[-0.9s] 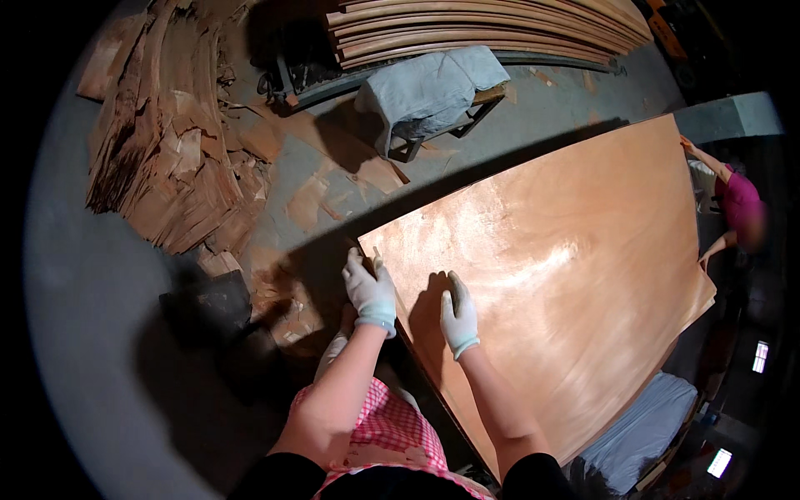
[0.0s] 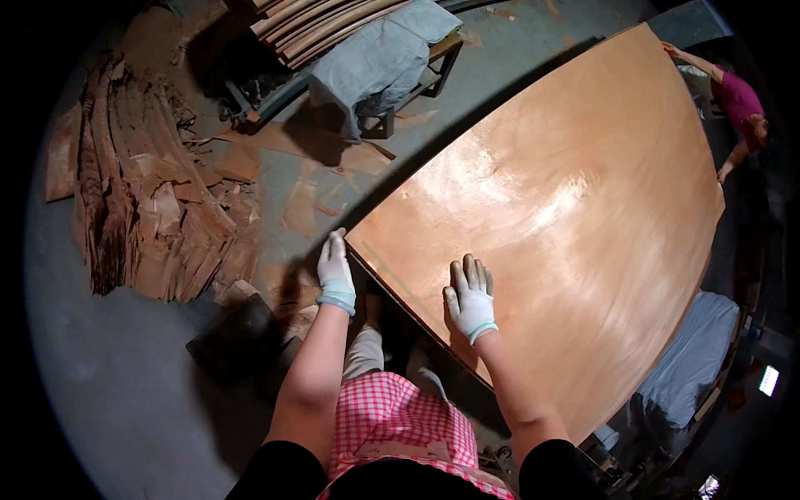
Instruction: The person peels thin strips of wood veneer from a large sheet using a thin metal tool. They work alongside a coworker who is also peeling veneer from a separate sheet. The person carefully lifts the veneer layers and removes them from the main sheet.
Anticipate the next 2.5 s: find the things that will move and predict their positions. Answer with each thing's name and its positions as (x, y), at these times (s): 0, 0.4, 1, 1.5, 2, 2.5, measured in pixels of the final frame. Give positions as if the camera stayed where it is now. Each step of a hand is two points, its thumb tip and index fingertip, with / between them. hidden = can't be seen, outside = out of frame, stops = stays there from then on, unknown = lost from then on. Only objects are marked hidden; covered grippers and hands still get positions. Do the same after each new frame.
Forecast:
large thin wood veneer sheet: (560, 231) (558, 226) (557, 238) (547, 253) (555, 240) (558, 235)
left hand: (332, 233)/(339, 227) (376, 251)/(372, 243) (414, 287)/(409, 303) (380, 277)/(378, 277) (391, 278)/(386, 282) (345, 243)/(330, 247)
right hand: (448, 290)/(456, 262) (422, 316)/(448, 276) (419, 366)/(420, 342) (511, 396)/(506, 387) (514, 391)/(508, 387) (497, 377)/(483, 386)

